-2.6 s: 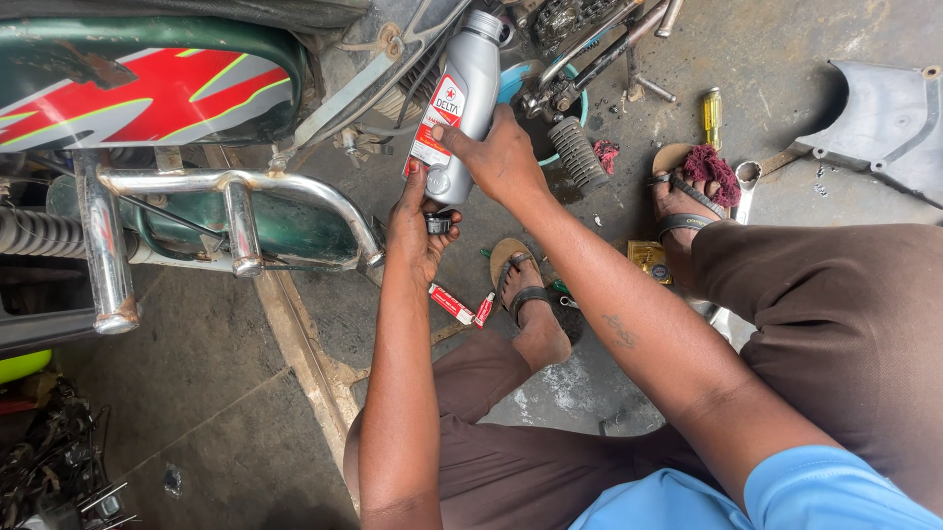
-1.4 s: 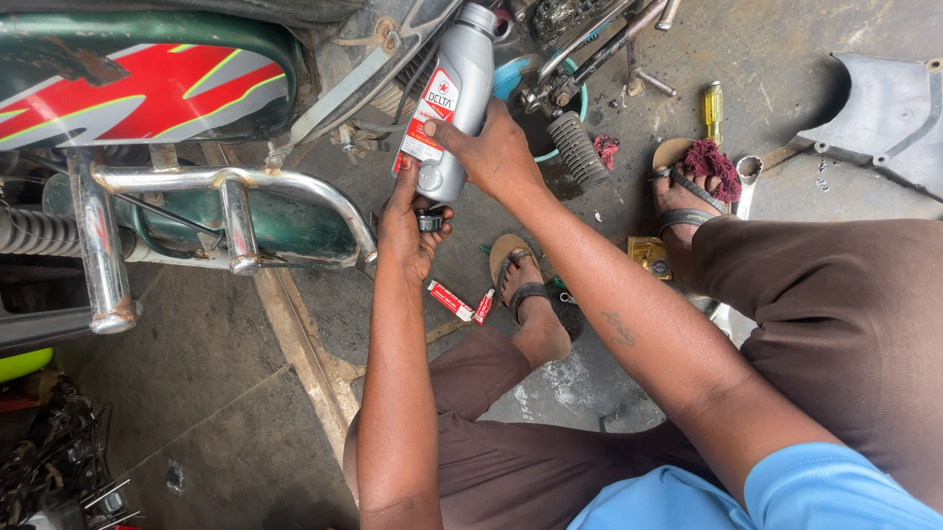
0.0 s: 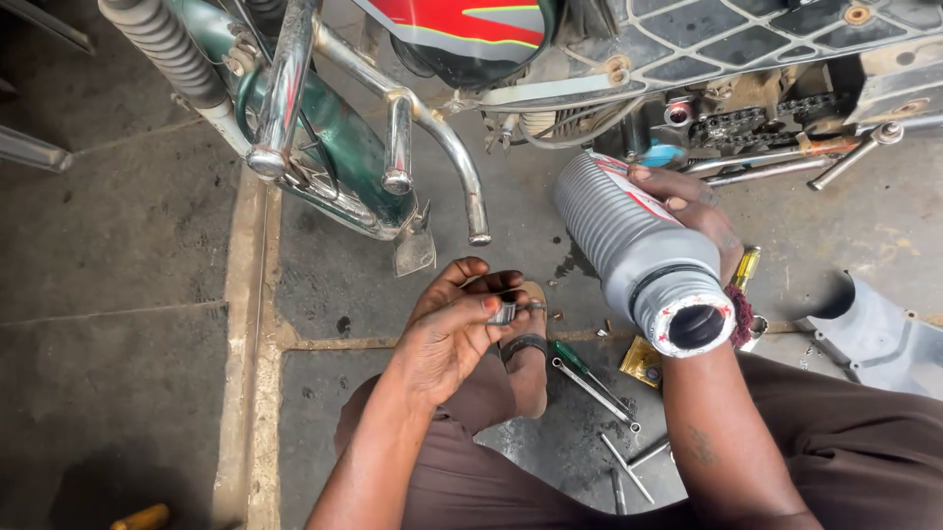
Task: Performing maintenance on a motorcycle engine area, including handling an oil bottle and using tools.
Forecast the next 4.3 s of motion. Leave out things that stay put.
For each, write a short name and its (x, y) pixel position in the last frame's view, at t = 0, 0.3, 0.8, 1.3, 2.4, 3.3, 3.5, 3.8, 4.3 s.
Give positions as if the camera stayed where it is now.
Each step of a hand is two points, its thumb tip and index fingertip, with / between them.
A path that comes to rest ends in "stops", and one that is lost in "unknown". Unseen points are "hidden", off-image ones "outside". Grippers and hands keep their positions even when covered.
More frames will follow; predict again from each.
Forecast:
grey oil bottle: (637, 243) (629, 241) (558, 214) (505, 251) (500, 253) (484, 255) stops
black bottle cap: (501, 308) (473, 288) (467, 266) (430, 228) (443, 238) (434, 243) (436, 237) (432, 242) (433, 248)
left hand: (484, 301)/(478, 262) (450, 260)/(464, 267) (475, 271)/(456, 238) (428, 243)/(414, 211) (454, 261)/(431, 213) (449, 269)/(422, 208) (439, 258)/(404, 208) (450, 262)/(411, 212) (455, 271)/(392, 193)
right hand: (657, 213)/(671, 202) (633, 217)/(654, 207) (561, 254)/(581, 195) (527, 290)/(524, 222) (519, 293)/(519, 228) (514, 288)/(521, 232) (514, 288)/(522, 237) (517, 292)/(520, 238) (512, 291)/(514, 236)

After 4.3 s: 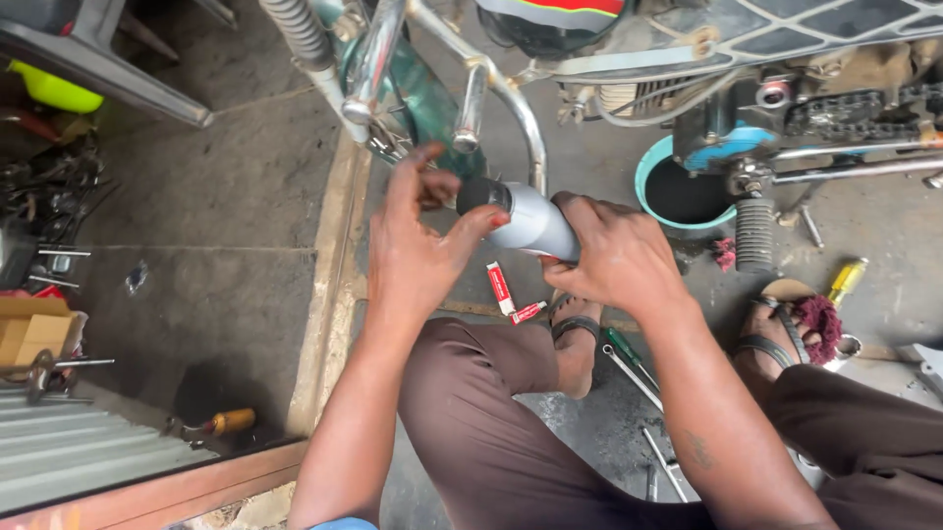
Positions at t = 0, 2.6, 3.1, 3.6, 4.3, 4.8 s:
small red rag scrap: (723, 253) (723, 253) (723, 253) (729, 250) (769, 96) (728, 60)
right hand: (550, 262)/(560, 208) outside outside (761, 306)/(766, 295) (809, 180)/(816, 177) (765, 123)/(772, 115)

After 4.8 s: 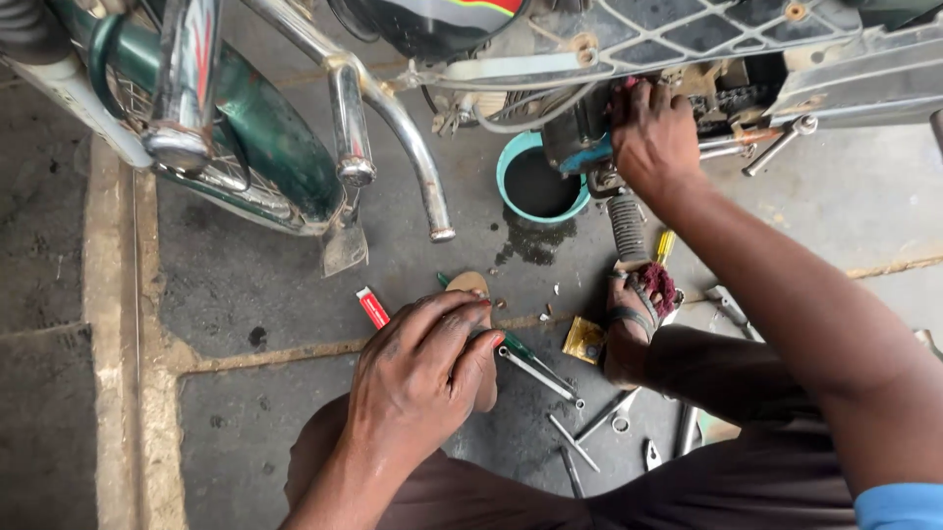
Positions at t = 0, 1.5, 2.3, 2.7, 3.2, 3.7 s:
small red rag scrap: (625, 87) (519, 300) stops
maroon cotton rag wad: (657, 287) hidden (723, 264) (605, 135) (575, 186) (620, 115)
left hand: (494, 342)/(480, 315) (488, 342)/(472, 314) (482, 327)/(465, 300) (480, 334)/(464, 306) (467, 331)/(451, 302) (469, 335)/(454, 308)
right hand: (623, 136)/(624, 127) (600, 302)/(594, 290) (736, 259)/(741, 253) (625, 178)/(608, 141) (606, 197)/(608, 190) (611, 159)/(621, 173)

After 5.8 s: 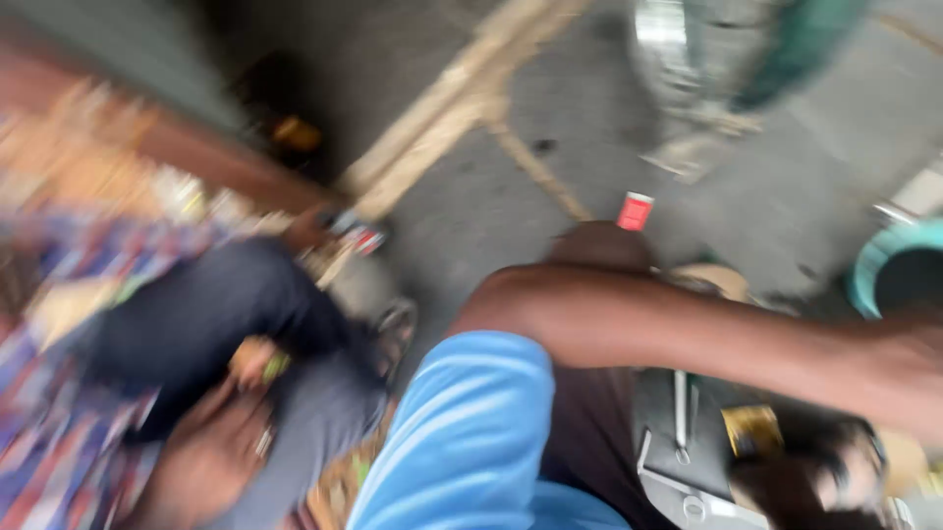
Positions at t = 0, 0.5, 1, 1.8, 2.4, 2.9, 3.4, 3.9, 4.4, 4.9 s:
maroon cotton rag wad: hidden outside (941, 331) outside outside outside outside outside hidden hidden
left hand: (434, 210)/(459, 192) outside (926, 371)/(932, 281) (932, 399)/outside (925, 412)/outside outside outside outside outside outside

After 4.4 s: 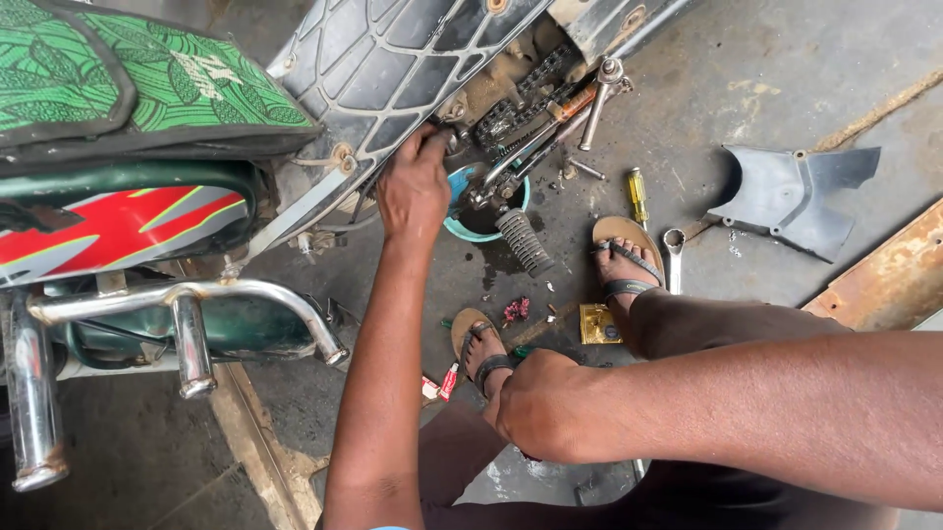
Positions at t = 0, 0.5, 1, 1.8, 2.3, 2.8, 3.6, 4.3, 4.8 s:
left hand: (434, 157)/(446, 137) (448, 144)/(441, 125) (432, 144)/(427, 132) (423, 159)/(433, 134) (434, 148)/(434, 131) (441, 142)/(423, 133) (419, 157)/(435, 135) (441, 136)/(440, 144) (425, 161)/(439, 150)
right hand: (561, 431)/(536, 415) (546, 424)/(531, 408) (557, 429)/(533, 413) (572, 437)/(540, 426) (544, 413)/(533, 408) (571, 434)/(530, 421) (561, 441)/(531, 425) (555, 438)/(534, 424) (545, 431)/(535, 412)

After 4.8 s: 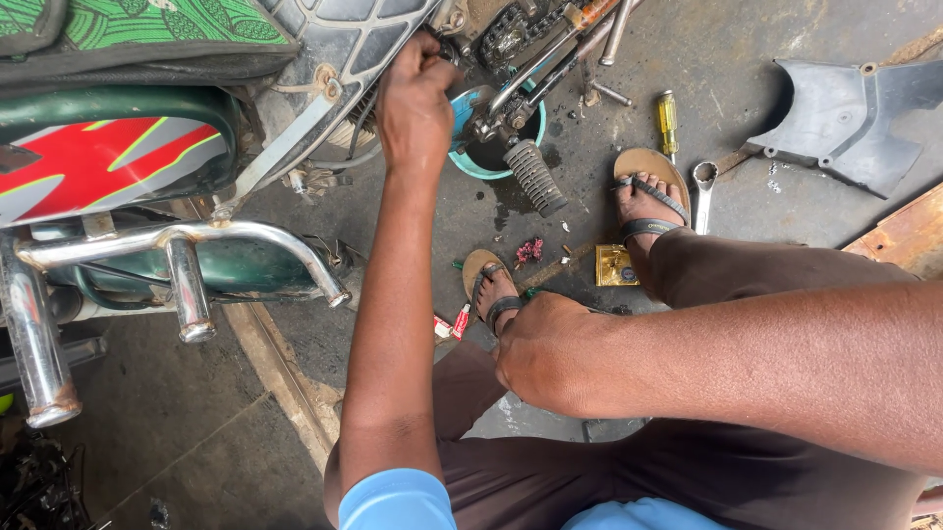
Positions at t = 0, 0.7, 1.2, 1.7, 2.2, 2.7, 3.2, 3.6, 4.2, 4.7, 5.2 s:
black engine oil filler plug: (446, 53) (448, 50) (449, 57) (444, 44) (451, 49) (447, 21) (446, 28) (443, 33) (444, 38) (446, 42) (436, 25)
left hand: (429, 72)/(445, 59) (447, 53)/(436, 44) (431, 67)/(440, 40) (443, 49)/(432, 42) (445, 37)/(439, 58) (459, 11)/(442, 38) (440, 67)/(454, 50) (403, 55)/(420, 11) (454, 34)/(454, 36) (434, 40)/(430, 28) (436, 27)/(418, 27)
right hand: (559, 367)/(549, 348) (588, 377)/(548, 360) (569, 371)/(543, 357) (580, 372)/(551, 355) (552, 355)/(546, 360) (556, 358)/(552, 364) (561, 349)/(558, 353) (550, 352)/(544, 355) (548, 349)/(544, 352) (547, 362)/(540, 363) (556, 360)/(548, 362)

